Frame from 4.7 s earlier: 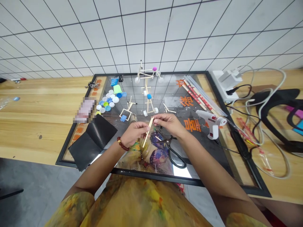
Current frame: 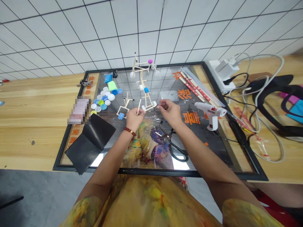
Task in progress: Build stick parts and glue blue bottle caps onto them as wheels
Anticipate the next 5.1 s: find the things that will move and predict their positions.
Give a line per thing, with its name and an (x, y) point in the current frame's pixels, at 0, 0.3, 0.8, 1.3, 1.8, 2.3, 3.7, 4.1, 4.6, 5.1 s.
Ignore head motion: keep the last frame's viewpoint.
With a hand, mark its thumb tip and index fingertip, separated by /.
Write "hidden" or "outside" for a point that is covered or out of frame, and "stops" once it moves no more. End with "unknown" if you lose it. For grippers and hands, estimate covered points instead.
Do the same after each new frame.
long wooden stick: (139, 108) (139, 109) (131, 114) (135, 116) (142, 116) (148, 122) (155, 121) (156, 120) (156, 121) (158, 124)
short wooden stick: (151, 108) (151, 109) (148, 125) (148, 125) (148, 125) (148, 125) (158, 120) (158, 118) (158, 119) (158, 127)
large black scissors: (172, 143) (172, 143) (172, 141) (182, 141) (170, 134) (159, 140) (166, 144) stops
left hand: (145, 112)/(144, 114) (144, 114)/(143, 116) (136, 116)/(135, 118) (137, 120)/(140, 118) (143, 124)/(145, 126) (148, 128)/(149, 133) (157, 123)/(158, 128) (159, 125)/(159, 129) (158, 126)/(158, 130) (154, 124)/(153, 123)
right hand: (158, 107)/(158, 102) (160, 108)/(158, 105) (174, 145)/(173, 132) (186, 145)/(187, 145) (165, 136)/(172, 138) (154, 143)/(162, 140) (157, 118)/(157, 119) (156, 119)/(158, 118) (158, 118)/(159, 118) (165, 129)/(162, 128)

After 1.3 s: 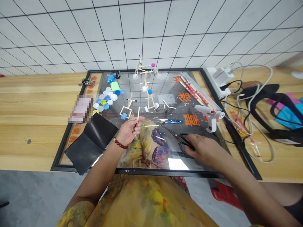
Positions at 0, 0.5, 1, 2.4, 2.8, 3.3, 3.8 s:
long wooden stick: (138, 116) (146, 117) (152, 122) (158, 121) (159, 121) (159, 122) (162, 124)
short wooden stick: (151, 125) (151, 125) (151, 125) (162, 120) (162, 118) (162, 119) (163, 127)
large black scissors: (183, 141) (173, 134) (162, 140) (167, 145) stops
left hand: (140, 120)/(143, 118) (147, 124)/(149, 126) (152, 128)/(152, 133) (161, 124)/(161, 128) (163, 125)/(162, 129) (162, 126)/(161, 130) (158, 124)/(156, 123)
right hand: (187, 145)/(188, 145) (168, 136)/(174, 138) (156, 144)/(165, 140) (161, 118)/(160, 119) (161, 119)/(162, 119) (162, 119)/(162, 119) (169, 129)/(166, 128)

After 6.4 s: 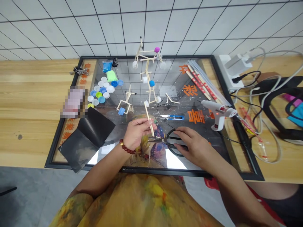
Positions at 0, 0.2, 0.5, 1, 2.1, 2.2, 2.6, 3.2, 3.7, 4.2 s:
long wooden stick: (149, 119) (148, 118) (148, 118) (152, 121) (161, 128) (160, 129) (160, 129) (162, 128) (162, 129) (157, 132)
short wooden stick: (152, 129) (152, 129) (152, 130) (156, 133) (155, 142) (154, 142) (152, 142) (155, 141) (157, 140) (151, 141)
large black scissors: (169, 141) (170, 141) (177, 140) (170, 134) (175, 135) (175, 136) (172, 141) (171, 143) (171, 143) (170, 136)
left hand: (157, 121)/(153, 121) (157, 121)/(153, 120) (156, 120)/(152, 120) (159, 124)/(155, 124) (170, 135)/(163, 138) (169, 135)/(163, 137) (164, 134)/(161, 140) (164, 132)/(164, 139) (165, 133)/(162, 140) (162, 131)/(161, 135)
right hand: (176, 142)/(172, 134) (176, 144)/(171, 137) (182, 145)/(180, 140) (156, 138)/(170, 134) (166, 143)/(174, 139) (166, 142)/(177, 141) (165, 143)/(175, 142) (165, 141)/(174, 144) (167, 142)/(173, 145) (171, 140)/(174, 142)

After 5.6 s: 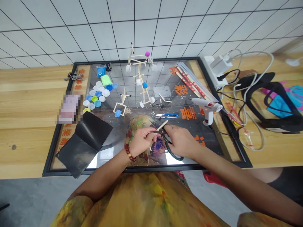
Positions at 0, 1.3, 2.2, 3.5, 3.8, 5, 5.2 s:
long wooden stick: (159, 129) (161, 128) (155, 129) (151, 128) (151, 128) (152, 129) (152, 130)
large black scissors: (166, 139) (168, 137) (170, 126) (163, 131) (163, 131) (164, 134) (164, 134)
left hand: (158, 132)/(155, 141) (159, 130)/(158, 131) (161, 131)/(159, 131) (153, 126)/(155, 126) (154, 126)/(155, 127) (154, 127)/(155, 130) (155, 128)/(155, 133)
right hand: (163, 139)/(166, 137) (167, 138)/(171, 137) (159, 128)/(166, 131) (156, 134)/(166, 133) stops

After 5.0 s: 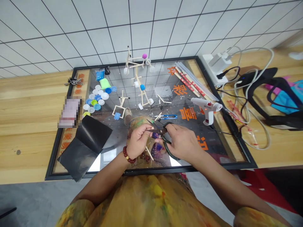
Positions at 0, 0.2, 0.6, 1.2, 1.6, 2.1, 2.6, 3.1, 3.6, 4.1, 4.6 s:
large black scissors: (163, 135) (163, 135) (163, 136) (164, 137) (163, 137) (164, 136) (163, 136) (163, 138) (170, 131) (165, 133) (165, 133)
left hand: (153, 128)/(154, 132) (154, 129)/(154, 134) (154, 130)/(153, 135) (156, 133)/(155, 137) (155, 129)/(155, 135) (155, 128)/(155, 135) (154, 131)/(155, 134) (157, 134)/(158, 137) (155, 129)/(156, 133) (155, 130)/(155, 129) (154, 129)/(154, 129)
right hand: (157, 137)/(167, 135) (157, 137)/(167, 134) (157, 137)/(167, 135) (163, 139)/(166, 136) (164, 139)/(167, 137) (165, 138)/(167, 135) (165, 139)/(166, 134) (164, 140)/(165, 135) (167, 130)/(170, 130) (165, 133)/(170, 131) (164, 134)/(168, 131)

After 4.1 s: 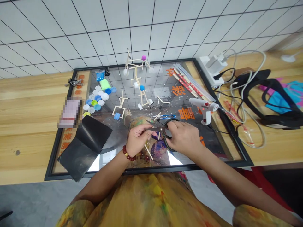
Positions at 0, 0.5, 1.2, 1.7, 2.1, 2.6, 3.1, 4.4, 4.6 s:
long wooden stick: (151, 129) (151, 130) (148, 128) (149, 120) (149, 109) (148, 108) (150, 120) (169, 110) (167, 111)
short wooden stick: (149, 152) (149, 152) (149, 152) (149, 152) (149, 152) (149, 152) (149, 152) (150, 155) (152, 137)
large black scissors: (164, 132) (164, 133) (171, 133) (170, 136) stops
left hand: (155, 129)/(154, 128) (154, 128)/(154, 128) (148, 124)/(145, 122) (145, 120)/(141, 119) (142, 112)/(143, 112) (140, 112)/(142, 113) (144, 121)/(149, 121) (150, 151)/(152, 144) (148, 137)/(147, 138)
right hand: (164, 132)/(169, 130) (163, 133)/(167, 130) (170, 135)/(177, 130) (157, 124)/(157, 119) (151, 111)/(154, 109) (155, 106)/(154, 106) (157, 116)/(153, 118) (172, 114)/(171, 112) (169, 114)/(167, 113)

